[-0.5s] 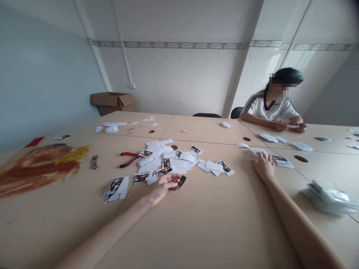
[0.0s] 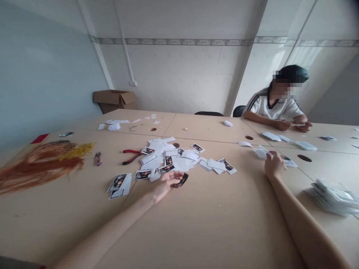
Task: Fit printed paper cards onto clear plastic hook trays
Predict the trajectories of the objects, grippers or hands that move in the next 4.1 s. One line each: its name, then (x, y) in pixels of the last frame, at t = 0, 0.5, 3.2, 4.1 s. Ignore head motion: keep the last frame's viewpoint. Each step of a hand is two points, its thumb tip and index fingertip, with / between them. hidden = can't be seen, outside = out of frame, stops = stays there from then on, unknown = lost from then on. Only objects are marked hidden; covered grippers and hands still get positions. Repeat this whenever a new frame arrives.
dark printed paper card: (181, 181) (181, 182) (190, 178) (193, 177)
clear plastic hook tray: (261, 153) (261, 148) (176, 185) (177, 186)
left hand: (181, 180)/(184, 175) (182, 179)/(185, 176) (168, 187)/(187, 177) (171, 189)/(190, 178)
right hand: (269, 154)/(269, 152) (261, 145)/(262, 145) (191, 176)/(192, 180) (196, 173)/(195, 177)

